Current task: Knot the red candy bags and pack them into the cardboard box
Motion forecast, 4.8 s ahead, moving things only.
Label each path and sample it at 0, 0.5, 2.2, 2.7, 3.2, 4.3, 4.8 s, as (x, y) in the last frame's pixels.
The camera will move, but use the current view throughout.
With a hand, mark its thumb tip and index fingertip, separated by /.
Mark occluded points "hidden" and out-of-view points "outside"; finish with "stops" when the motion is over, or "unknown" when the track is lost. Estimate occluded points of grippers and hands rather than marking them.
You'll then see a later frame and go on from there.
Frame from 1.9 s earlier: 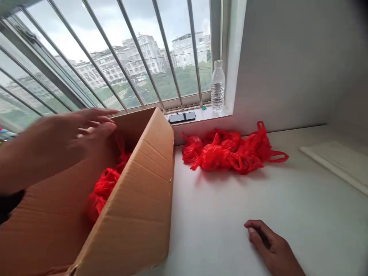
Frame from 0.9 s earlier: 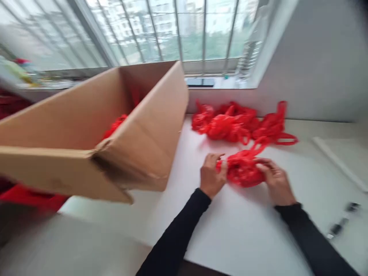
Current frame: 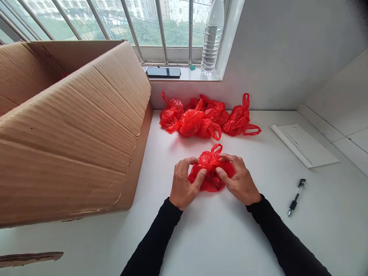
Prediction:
red plastic candy bag: (211, 170) (210, 165) (213, 158) (220, 158) (230, 157) (223, 160) (224, 160)
left hand: (201, 169)/(200, 165) (194, 165)/(190, 154) (197, 135)/(195, 133) (198, 133)/(196, 125) (208, 132)/(214, 135) (208, 142)/(202, 144) (212, 145)/(211, 148)
right hand: (220, 169)/(219, 159) (231, 162)/(233, 156) (217, 155)/(219, 166) unknown

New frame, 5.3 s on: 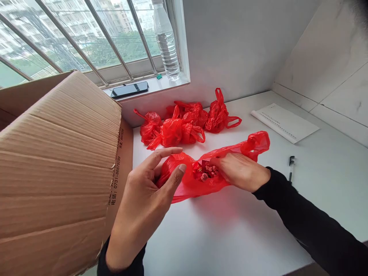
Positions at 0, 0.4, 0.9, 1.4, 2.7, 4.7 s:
left hand: (189, 166)/(183, 152) (183, 165)/(187, 152) (184, 166)/(188, 156) (180, 164)/(185, 156) (180, 165)/(184, 156) (186, 168)/(188, 159)

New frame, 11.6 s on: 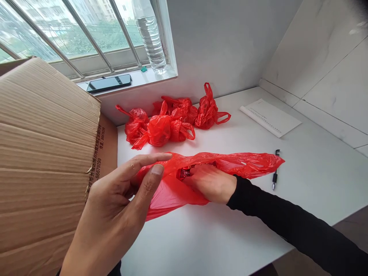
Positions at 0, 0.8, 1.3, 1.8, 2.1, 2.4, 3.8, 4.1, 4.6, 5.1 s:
red plastic candy bag: (190, 179) (193, 173) (193, 173) (193, 172) stops
left hand: (164, 169)/(167, 160) (166, 168)/(160, 149) (169, 167)/(163, 149) (169, 171)/(166, 157) (172, 168)/(170, 153) (172, 169)/(170, 153) (168, 164)/(159, 139) (168, 165)/(162, 142) stops

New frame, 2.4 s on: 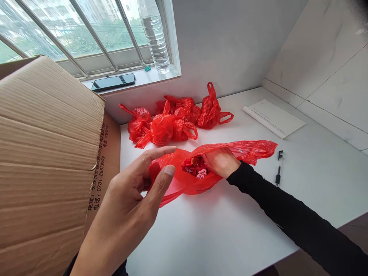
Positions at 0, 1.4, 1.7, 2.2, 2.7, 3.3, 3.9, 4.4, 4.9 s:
left hand: (177, 167)/(174, 151) (173, 162)/(163, 137) (173, 163)/(166, 140) (174, 163)/(168, 140) (174, 164)/(165, 140) (174, 164)/(166, 138) (175, 164)/(167, 141) (176, 164)/(169, 141) (177, 164)/(170, 141)
right hand: (205, 153)/(202, 156) (206, 157)/(203, 158) (204, 159)/(202, 157) (199, 162)/(194, 162) (204, 157)/(203, 156) (204, 153)/(203, 152) (206, 162)/(205, 167) (213, 164)/(210, 165) (208, 162)/(207, 159)

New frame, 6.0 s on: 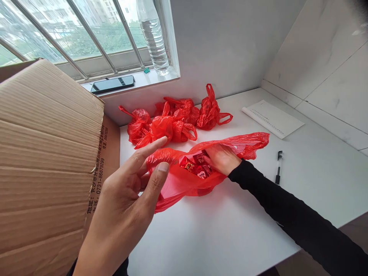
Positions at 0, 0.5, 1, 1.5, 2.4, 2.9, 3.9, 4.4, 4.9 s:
right hand: (206, 155)/(202, 153) (202, 156)/(200, 152) (210, 158)/(210, 158) (209, 158)/(206, 158) (205, 154)/(202, 156) (201, 153)/(192, 153) (200, 156)/(197, 161) (209, 162)/(205, 163) (208, 157)/(207, 160)

